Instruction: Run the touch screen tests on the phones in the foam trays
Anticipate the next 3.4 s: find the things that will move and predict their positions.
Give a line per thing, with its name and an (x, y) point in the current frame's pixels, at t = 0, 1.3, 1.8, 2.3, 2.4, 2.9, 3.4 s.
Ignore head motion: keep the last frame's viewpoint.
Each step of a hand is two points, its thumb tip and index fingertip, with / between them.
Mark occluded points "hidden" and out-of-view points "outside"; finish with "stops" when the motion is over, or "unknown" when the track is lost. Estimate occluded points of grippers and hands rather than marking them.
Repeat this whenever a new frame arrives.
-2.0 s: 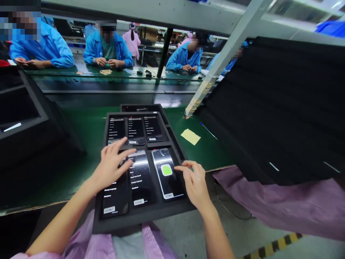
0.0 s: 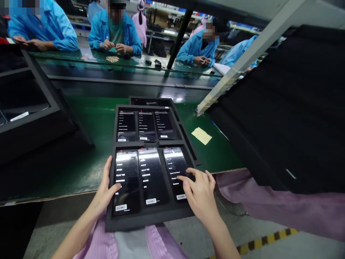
left hand: (118, 180)/(108, 157) (120, 123)/(112, 116) (120, 125)/(112, 116) (118, 120)/(117, 111) (116, 118)/(120, 112) (118, 115)/(124, 117) (118, 116)/(123, 115)
right hand: (188, 181)/(178, 179) (159, 123)/(153, 128) (151, 123)/(145, 128) (158, 114)/(151, 119) (155, 112)/(148, 117) stops

